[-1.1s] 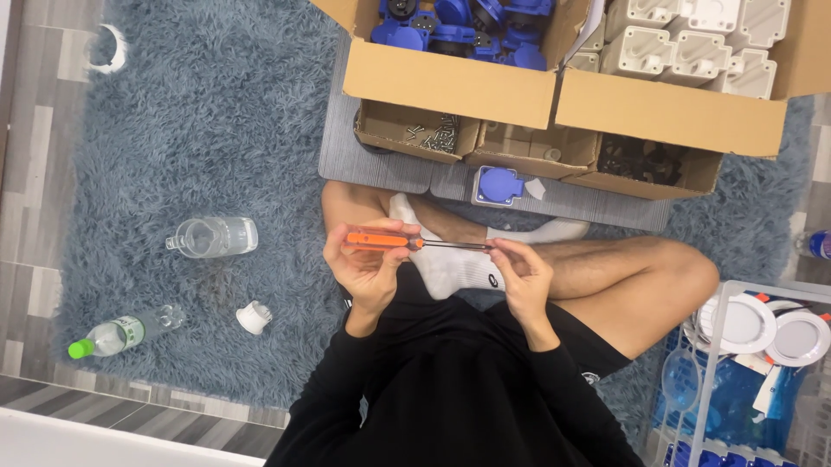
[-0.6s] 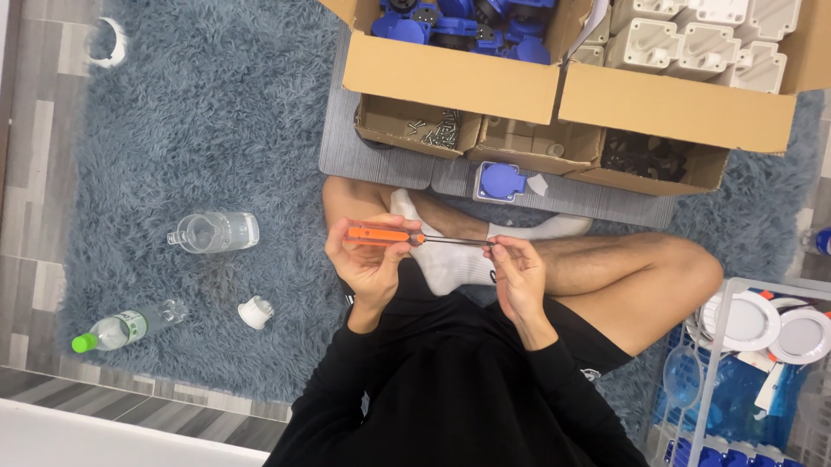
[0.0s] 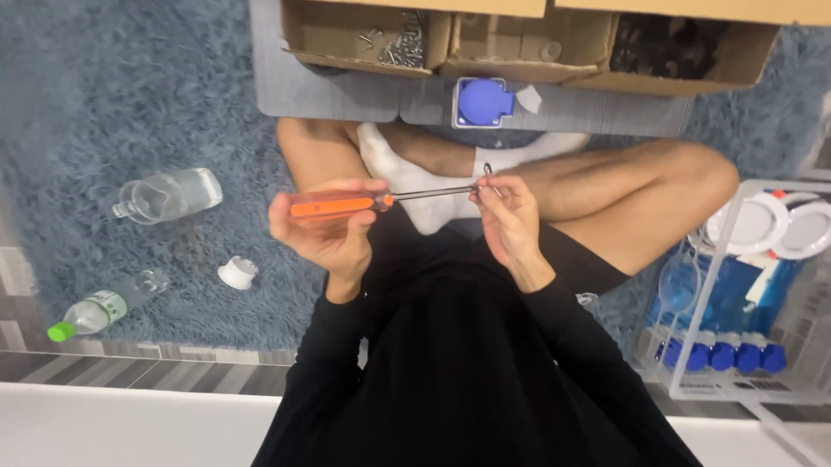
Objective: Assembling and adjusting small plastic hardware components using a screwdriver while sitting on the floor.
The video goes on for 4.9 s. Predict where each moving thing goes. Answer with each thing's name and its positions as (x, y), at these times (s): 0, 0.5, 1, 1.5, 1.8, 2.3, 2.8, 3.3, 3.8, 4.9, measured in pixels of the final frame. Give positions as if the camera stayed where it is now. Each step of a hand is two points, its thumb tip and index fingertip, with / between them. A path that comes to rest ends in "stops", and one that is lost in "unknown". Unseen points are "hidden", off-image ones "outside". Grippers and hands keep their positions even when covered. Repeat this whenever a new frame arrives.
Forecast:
orange-handled screwdriver: (370, 202) (344, 211) (339, 123) (418, 80) (475, 62) (493, 59) (492, 54) (484, 61) (489, 50) (498, 37)
small metal screw: (474, 188) (466, 186) (455, 114) hidden hidden hidden hidden hidden hidden hidden
left hand: (368, 215)/(273, 193) (343, 226)/(234, 210) (355, 124)/(233, 118) (441, 91)/(375, 29) (509, 88)/outside (514, 49)/outside (509, 44)/outside (491, 44)/outside (521, 53)/outside (511, 35)/outside
right hand: (485, 189)/(491, 180) (480, 183)/(496, 167) (464, 138)/(464, 128) (467, 139)/(476, 140) (466, 141)/(476, 144) (465, 139)/(479, 146) (466, 140)/(478, 145) (466, 138)/(478, 146) (466, 137)/(480, 143) (468, 133)/(480, 138)

